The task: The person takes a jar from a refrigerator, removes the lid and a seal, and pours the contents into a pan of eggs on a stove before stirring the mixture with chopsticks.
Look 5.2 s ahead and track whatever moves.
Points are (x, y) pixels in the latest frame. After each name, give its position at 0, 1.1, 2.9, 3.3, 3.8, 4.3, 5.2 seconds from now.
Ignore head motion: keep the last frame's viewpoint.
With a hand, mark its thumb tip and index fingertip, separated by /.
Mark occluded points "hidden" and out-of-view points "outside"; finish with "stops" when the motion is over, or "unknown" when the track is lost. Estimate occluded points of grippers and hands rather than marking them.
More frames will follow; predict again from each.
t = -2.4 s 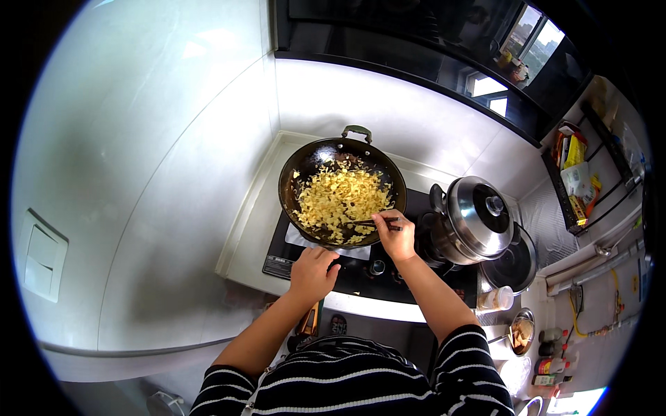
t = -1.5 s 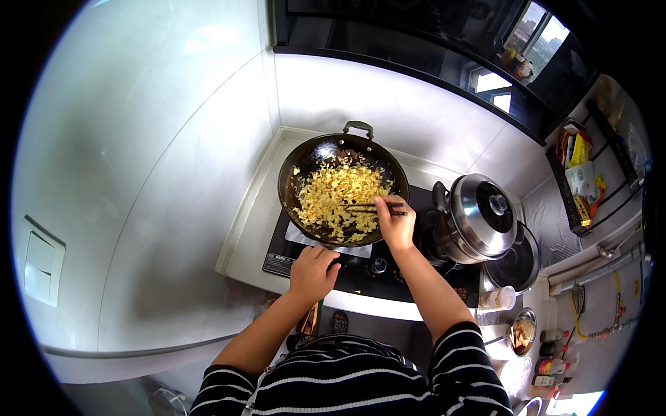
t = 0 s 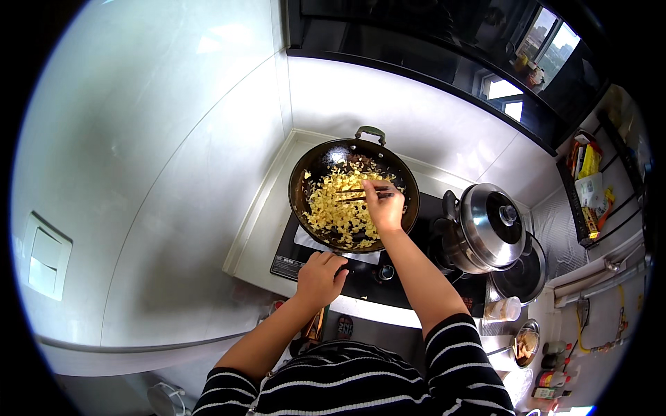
pair of dark chopsticks: (363, 194) (387, 210) (347, 193) (366, 198) (348, 196) (357, 208) (349, 195)
right hand: (364, 181)/(369, 184) (390, 198)/(394, 203) (352, 176)/(356, 184) (369, 183)/(374, 189) (350, 181)/(355, 187) (360, 200)/(364, 202) (354, 180)/(359, 185)

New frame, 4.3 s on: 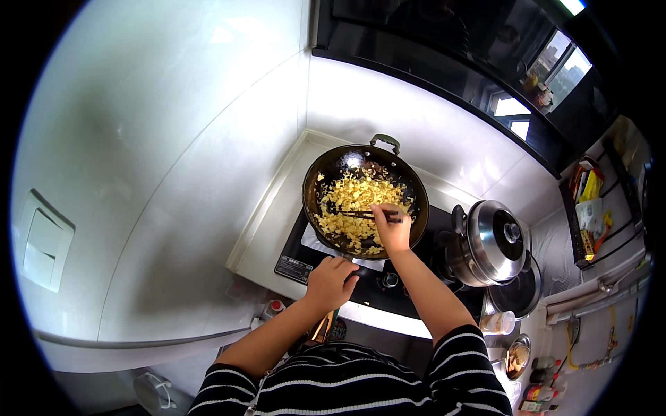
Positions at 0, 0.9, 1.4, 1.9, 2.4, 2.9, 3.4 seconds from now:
pair of dark chopsticks: (369, 214) (362, 201) (373, 204) (359, 205) (382, 199) (375, 185) (371, 186)
right hand: (373, 207)/(377, 209) (368, 186)/(372, 192) (375, 193)/(378, 198) (364, 191)/(367, 198) (386, 185)/(390, 192) (378, 171)/(381, 178) (373, 172)/(377, 177)

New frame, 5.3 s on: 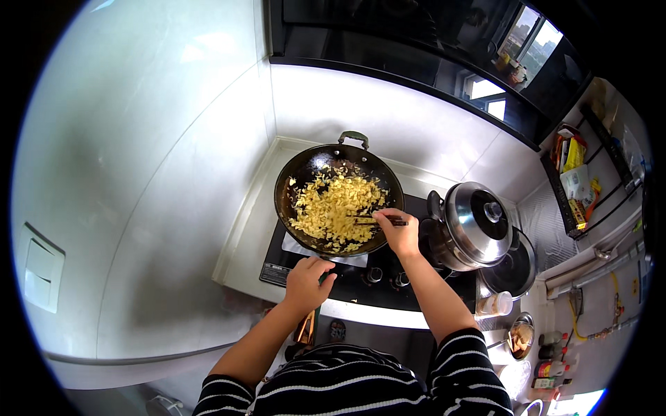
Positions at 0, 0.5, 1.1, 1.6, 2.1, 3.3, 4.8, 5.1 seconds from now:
pair of dark chopsticks: (378, 220) (359, 210) (381, 208) (382, 212) (385, 229) (370, 183) (367, 186) (375, 189)
right hand: (380, 212)/(383, 211) (361, 198)/(364, 204) (384, 195)/(386, 200) (388, 199)/(390, 205) (387, 218)/(389, 222) (371, 167)/(376, 175) (370, 173)/(373, 179) (381, 174)/(382, 182)

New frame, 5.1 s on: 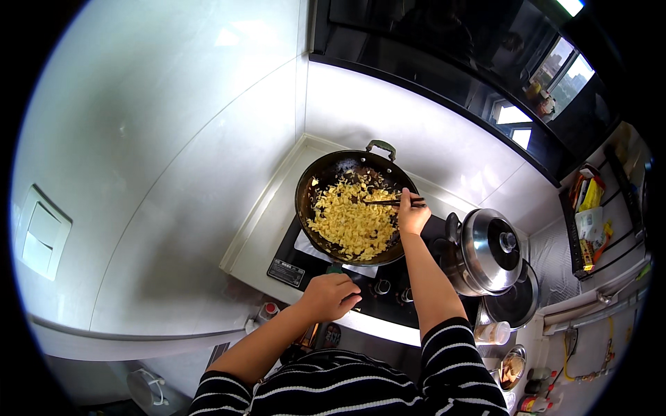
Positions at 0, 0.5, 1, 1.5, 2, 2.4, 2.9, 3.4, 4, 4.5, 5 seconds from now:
pair of dark chopsticks: (394, 202) (378, 192) (382, 197) (378, 194) (382, 189) (383, 197) (395, 206) (393, 212) (403, 200) (396, 200) (397, 207)
right hand: (403, 188)/(402, 196) (384, 178)/(385, 186) (387, 184)/(390, 190) (383, 179)/(385, 186) (388, 175)/(389, 183) (390, 184)/(393, 191) (402, 193)/(402, 200) (404, 196)/(405, 204) (411, 186)/(412, 194) (401, 189)/(404, 196) (402, 194)/(403, 201)

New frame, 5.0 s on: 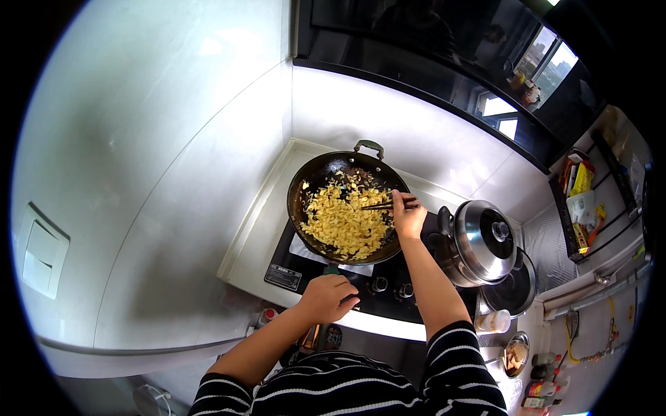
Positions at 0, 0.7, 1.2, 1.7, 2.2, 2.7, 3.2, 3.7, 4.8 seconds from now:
pair of dark chopsticks: (389, 205) (377, 201) (370, 200) (377, 202) (385, 197) (390, 202) (392, 213) (385, 214) (386, 219)
right hand: (393, 191)/(395, 199) (380, 188)/(384, 193) (371, 191)/(377, 195) (379, 190)/(383, 195) (388, 185)/(392, 191) (393, 189)/(396, 196) (393, 200)/(398, 206) (387, 203)/(394, 207) (389, 207)/(392, 211)

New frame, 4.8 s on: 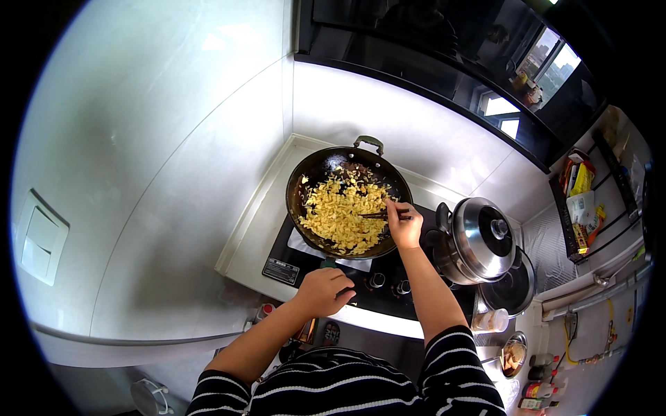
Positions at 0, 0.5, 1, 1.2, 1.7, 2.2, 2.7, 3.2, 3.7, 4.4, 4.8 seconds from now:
pair of dark chopsticks: (385, 214) (403, 203) (352, 223) (409, 207) (375, 243) (388, 244) (413, 201) (349, 227) (383, 190) (376, 175) (347, 201)
right hand: (387, 203)/(391, 206) (403, 193)/(406, 196) (358, 216)/(360, 217) (411, 200)/(412, 202) (386, 232)/(386, 234) (390, 236)/(390, 237) (413, 193)/(415, 197) (357, 215)/(358, 218) (384, 181)/(386, 186) (380, 166)/(382, 172) (356, 187)/(359, 193)

